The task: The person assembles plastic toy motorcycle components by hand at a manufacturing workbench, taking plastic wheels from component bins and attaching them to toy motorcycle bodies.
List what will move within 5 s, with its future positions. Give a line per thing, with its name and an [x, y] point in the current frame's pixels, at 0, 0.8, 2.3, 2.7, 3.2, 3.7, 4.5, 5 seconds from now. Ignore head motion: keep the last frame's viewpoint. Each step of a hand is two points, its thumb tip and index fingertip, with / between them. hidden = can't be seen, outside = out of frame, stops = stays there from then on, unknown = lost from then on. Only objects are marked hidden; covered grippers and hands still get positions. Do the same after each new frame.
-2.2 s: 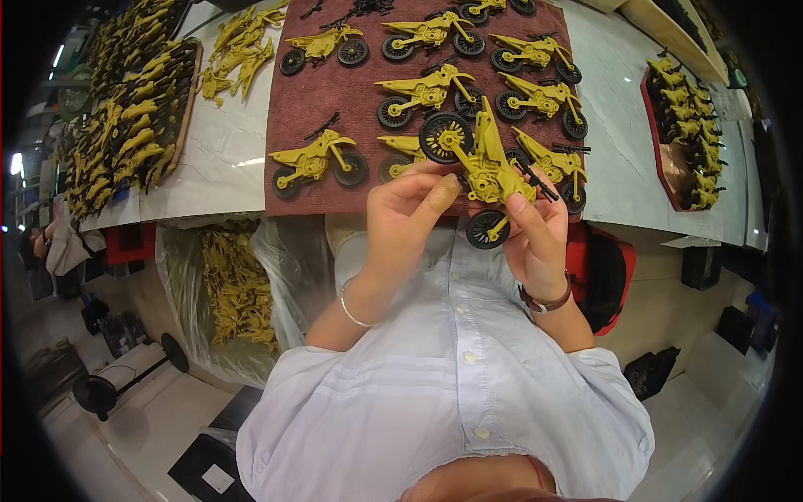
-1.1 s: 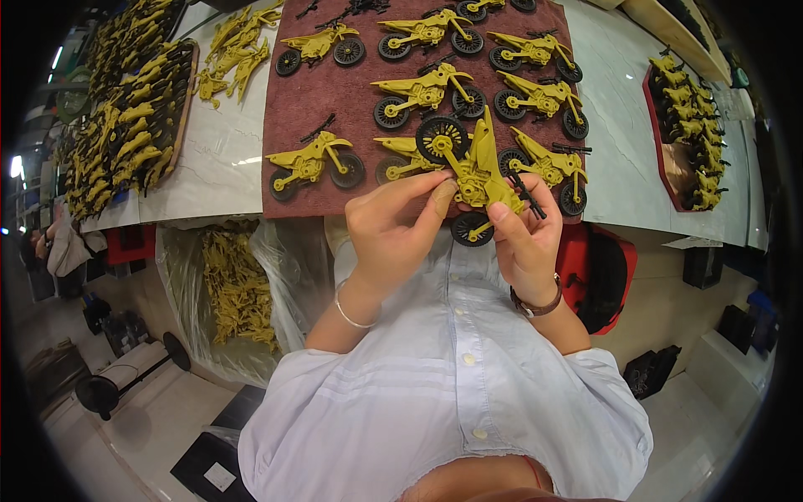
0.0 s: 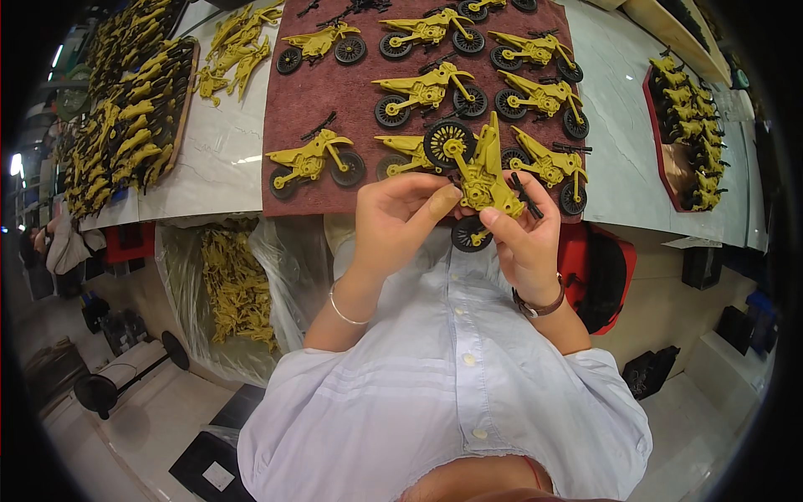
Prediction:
yellow toy motorcycle: [482, 179] [480, 179] [464, 206] [468, 215] [451, 205] [336, 102] [329, 106] [329, 106]
left hand: [451, 199]/[454, 185] [438, 198]/[447, 191] [461, 237]/[464, 187] [468, 250]/[462, 195] [448, 235]/[444, 175] [342, 110]/[330, 76] [267, 68]/[254, 54] [256, 72]/[246, 63]
right hand: [485, 214]/[494, 179] [475, 207]/[499, 186] [480, 230]/[491, 176] [492, 227]/[493, 188] [458, 238]/[468, 187] [479, 227]/[496, 148] [494, 162]/[499, 133] [460, 146]/[461, 120]

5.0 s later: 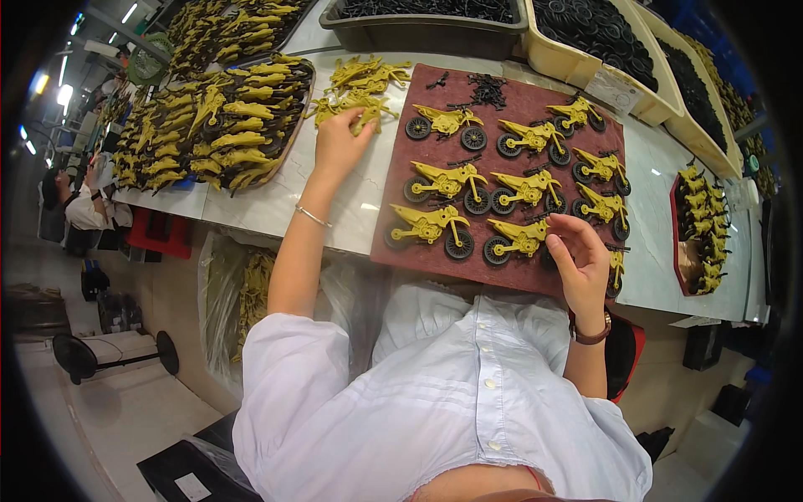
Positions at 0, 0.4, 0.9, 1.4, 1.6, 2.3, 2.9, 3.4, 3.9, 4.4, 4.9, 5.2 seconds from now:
yellow toy motorcycle: [447, 122] [447, 122] [447, 122] [447, 122] [447, 122] [452, 120] [450, 118] [463, 127] [486, 184] [493, 188] [507, 199] [506, 203]
yellow plastic fairing piece: [326, 113] [326, 115] [311, 121] [459, 202] [491, 181] [537, 187] [539, 183] [540, 147] [489, 165] [493, 171] [503, 183] [503, 187]
yellow plastic fairing piece: [366, 115] [370, 134] stops
left hand: [373, 124]/[362, 110] [343, 130]/[336, 118] [320, 137]/[313, 132] [459, 205]/[459, 184] [422, 112]/[421, 108] [432, 102]/[432, 105] [427, 100]/[444, 107] [436, 108]/[465, 113] [444, 144]/[486, 160] [482, 178]/[487, 169] [498, 199]/[503, 180] [493, 198]/[499, 183]
right hand: [550, 241]/[553, 221] [541, 223]/[542, 202] [507, 210]/[507, 186] [483, 230]/[478, 198] [506, 214]/[509, 186] [557, 212]/[559, 194] [558, 211]/[562, 190] [555, 182]/[564, 163] [519, 194]/[517, 168] [523, 200]/[521, 175] [536, 191]/[539, 166] [531, 203]/[524, 186]

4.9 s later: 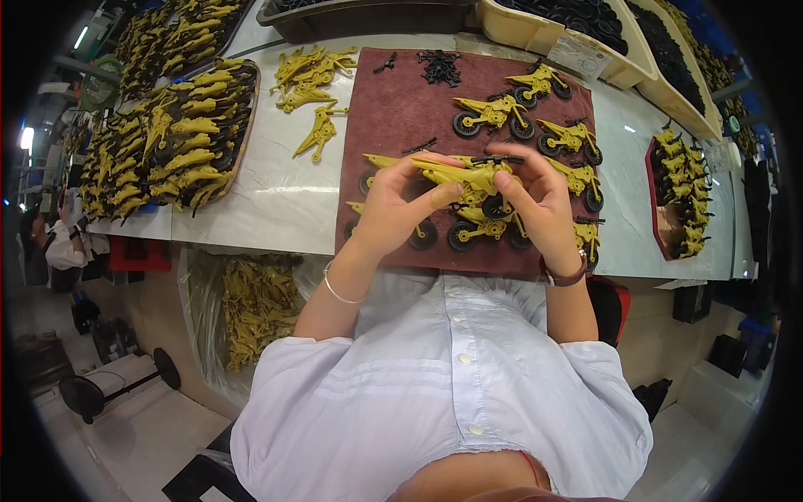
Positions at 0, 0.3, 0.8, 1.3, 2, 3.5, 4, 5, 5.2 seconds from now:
yellow toy motorcycle: [467, 186] [466, 189] [475, 166] [474, 174] [473, 179] [453, 219] stops
yellow plastic fairing piece: [458, 174] [459, 178] [475, 147] [481, 159] [479, 163] hidden hidden hidden hidden
left hand: [456, 189]/[460, 168] [450, 188]/[457, 170] [458, 202]/[458, 183] [448, 198]/[453, 188] [448, 199]/[439, 170] [442, 236]/[445, 202] [455, 249]/[457, 204] [442, 226]/[448, 192] [447, 230]/[451, 194]
right hand: [497, 177]/[499, 148] [492, 189]/[484, 170] [507, 180]/[503, 161] [486, 205]/[486, 175] [482, 206]/[486, 178] [470, 239]/[473, 213] [484, 235]/[480, 205] [459, 251]/[461, 216] [456, 247]/[460, 219]

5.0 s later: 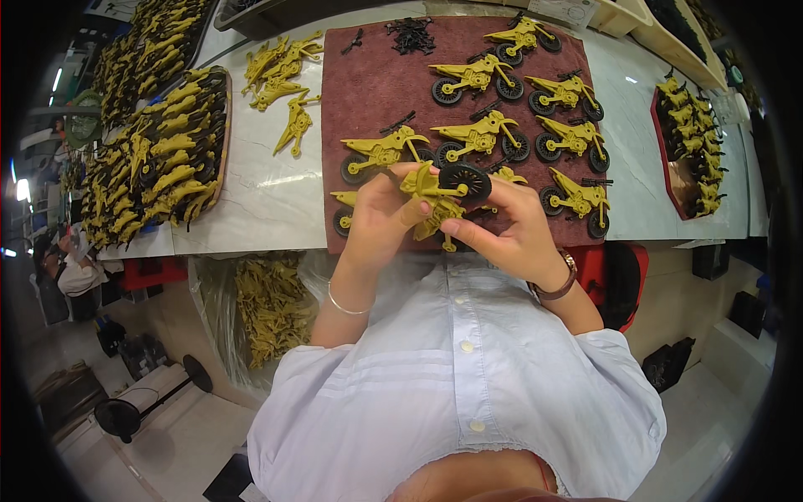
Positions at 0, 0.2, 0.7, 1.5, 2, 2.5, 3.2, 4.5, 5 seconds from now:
yellow toy motorcycle: [437, 198] [438, 196] [403, 205] [384, 207] [371, 215] [366, 215] [360, 217] [619, 201] [692, 177]
yellow toy motorcycle: [346, 206] [346, 206] [392, 213] [359, 213] [342, 223] [337, 224] [331, 226] [603, 185] [590, 175]
yellow toy motorcycle: [578, 197] [578, 197] [585, 197] [583, 161] [707, 175] [706, 183] [717, 180] stops
yellow toy motorcycle: [572, 137] [572, 137] [572, 137] [571, 139] [698, 158] [702, 171] [715, 163] stops
left hand: [427, 207]/[430, 169] [433, 210]/[434, 170] [404, 232]/[397, 188] [377, 241]/[355, 178] [366, 255]/[350, 202] [361, 254]/[343, 199] [354, 256]/[341, 201] [596, 223]/[621, 163] [603, 205]/[605, 153]
right hand: [449, 231]/[447, 193] [446, 228]/[447, 197] [582, 208]/[598, 168] [572, 186]/[564, 131] [675, 177]/[684, 146] [692, 195]/[690, 164] [692, 183]/[698, 142] [615, 220]/[625, 196] [705, 194]/[711, 182]

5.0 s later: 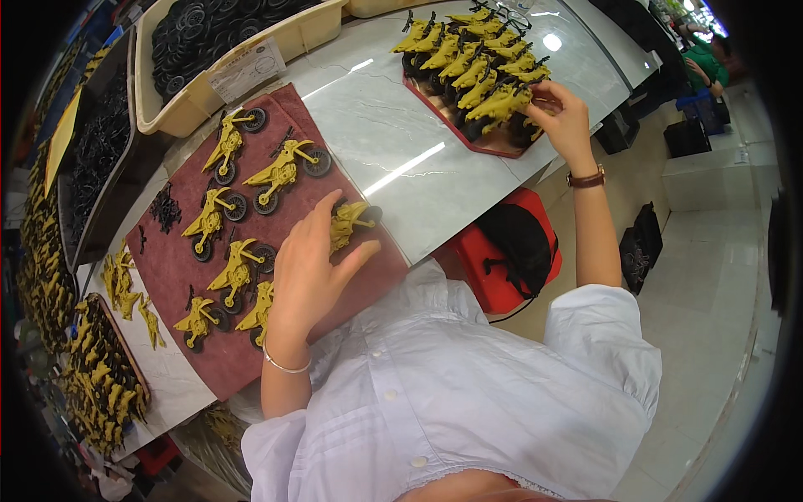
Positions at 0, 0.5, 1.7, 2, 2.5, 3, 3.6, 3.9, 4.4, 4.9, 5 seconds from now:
yellow toy motorcycle: [502, 103] [522, 78] [512, 110] [504, 114] [498, 107] stops
yellow toy motorcycle: [348, 222] [350, 215] [331, 218] stops
yellow toy motorcycle: [496, 99] [496, 99] [496, 99] [496, 99] [496, 99] [496, 99] [491, 83] [494, 85] [490, 84] [432, 125] [423, 132]
left hand: [369, 247]/[339, 195] [356, 225]/[338, 192] [490, 139]/[492, 106] [485, 143]/[483, 113] [508, 137]/[510, 116] [502, 129]/[505, 117] [465, 118]/[461, 110] [467, 115]/[468, 104] [472, 120]/[470, 99] [507, 160]/[512, 121] [495, 158]/[499, 121]
right hand: [529, 107]/[529, 88] [540, 83]/[540, 67] [535, 133]/[532, 104] [535, 133]/[534, 104] [539, 136]/[540, 106] [539, 136]/[537, 104] [540, 134]/[534, 103] [539, 135]/[536, 101] [527, 132]/[531, 94] [545, 124]/[563, 83] [545, 124]/[566, 86]

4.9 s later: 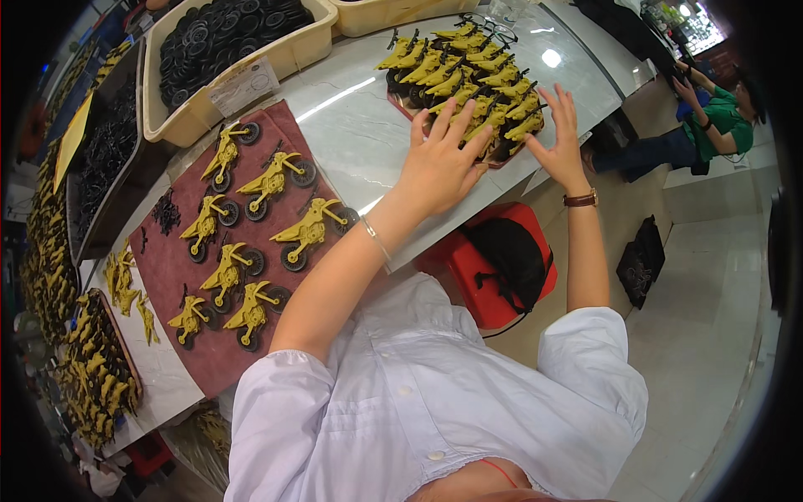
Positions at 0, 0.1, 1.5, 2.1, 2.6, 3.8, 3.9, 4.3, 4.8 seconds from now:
yellow toy motorcycle: [310, 226] [310, 226] [310, 226] [301, 238] [280, 202] [438, 66] [438, 66] [446, 61] hidden
yellow toy motorcycle: [272, 179] [272, 179] [272, 179] [272, 179] [268, 182] [431, 55] [428, 55] [435, 47] hidden
yellow toy motorcycle: [227, 271] [227, 271] [227, 271] [229, 267] [222, 225] [216, 230] [216, 231] [239, 173] [460, 82]
yellow toy motorcycle: [206, 221] [206, 221] [206, 221] [206, 221] [206, 221] [201, 220] [201, 220] [220, 158] [451, 58]
left hand: [486, 170]/[489, 131] [474, 169]/[477, 132] [324, 202]/[324, 180] [236, 281]/[215, 253] [228, 246]/[210, 225] [232, 248]/[202, 214] [232, 248]/[202, 216] [254, 196]/[224, 153] [466, 83]/[442, 46]
right hand: [527, 134]/[543, 91] [528, 135]/[548, 95] [523, 170]/[531, 155] [327, 243]/[295, 208] [311, 208]/[278, 176] [470, 77]/[426, 51] [468, 80]/[424, 49] [456, 23]/[450, 5] [485, 99]/[476, 64]

